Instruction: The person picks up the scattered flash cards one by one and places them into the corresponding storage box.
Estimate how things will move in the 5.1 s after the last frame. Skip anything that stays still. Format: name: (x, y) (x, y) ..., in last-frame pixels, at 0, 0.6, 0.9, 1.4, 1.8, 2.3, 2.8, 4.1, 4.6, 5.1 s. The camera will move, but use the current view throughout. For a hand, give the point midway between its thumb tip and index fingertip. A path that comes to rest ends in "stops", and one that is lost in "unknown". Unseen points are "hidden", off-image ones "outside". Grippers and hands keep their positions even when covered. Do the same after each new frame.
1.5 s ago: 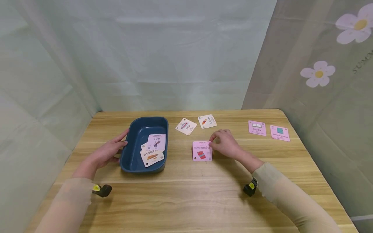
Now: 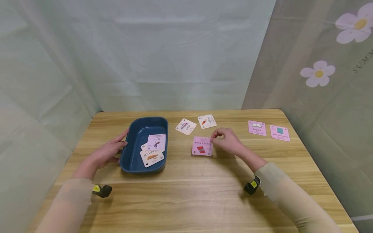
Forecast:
pink "English book" flash card with red book picture: (202, 146) (202, 141) (201, 137) (199, 134) (196, 131) (191, 127) (183, 128) (162, 126) (155, 129) (152, 132)
right hand: (205, 141) (205, 135) (205, 132) (203, 128) (200, 125) (196, 121) (188, 122) (167, 120) (159, 122) (155, 125)

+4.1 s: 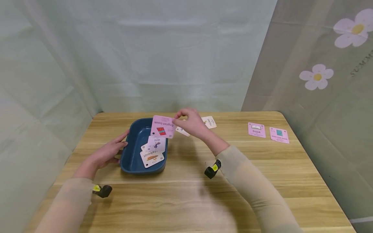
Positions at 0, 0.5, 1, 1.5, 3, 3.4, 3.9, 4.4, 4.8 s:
pink "English book" flash card with red book picture: (163, 127) (156, 130) (152, 132) (151, 142) (149, 156) (149, 162) stops
right hand: (167, 120) (159, 123) (155, 126) (151, 134) (148, 147) (149, 142) (151, 137) (154, 132) (159, 127)

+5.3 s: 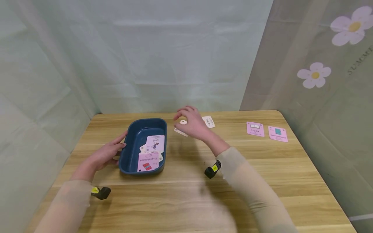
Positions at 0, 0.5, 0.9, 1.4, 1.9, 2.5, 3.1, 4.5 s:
right hand: (168, 123) (180, 120) (190, 119) (202, 119) (212, 121) (228, 123) (239, 124) (252, 134)

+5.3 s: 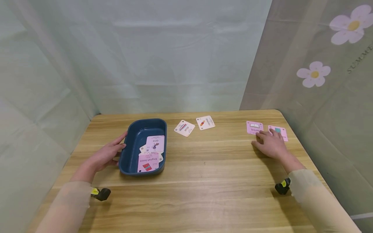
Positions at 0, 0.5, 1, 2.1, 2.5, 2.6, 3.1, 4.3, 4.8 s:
pink "book" flash card with open white book picture: (255, 128) (248, 130) (240, 133) (220, 145) stops
right hand: (249, 138) (243, 141) (234, 145) (216, 159) (215, 160) (216, 157) (223, 145) (219, 146) (219, 147)

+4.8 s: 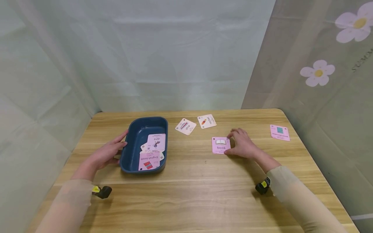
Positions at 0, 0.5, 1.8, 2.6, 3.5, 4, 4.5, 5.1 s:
pink "book" flash card with open white book picture: (221, 145) (221, 144) (221, 143) (221, 140) (211, 134) (199, 132) (185, 131) (167, 133)
right hand: (221, 145) (222, 142) (224, 138) (225, 138) (215, 131) (203, 129) (189, 127) (171, 128)

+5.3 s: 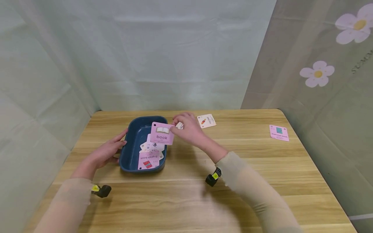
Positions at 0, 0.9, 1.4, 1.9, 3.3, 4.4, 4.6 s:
pink "book" flash card with open white book picture: (162, 133) (152, 144) (151, 150) (154, 151) stops
right hand: (166, 129) (154, 138) (152, 143) (150, 142) (168, 125) (207, 121) (215, 122)

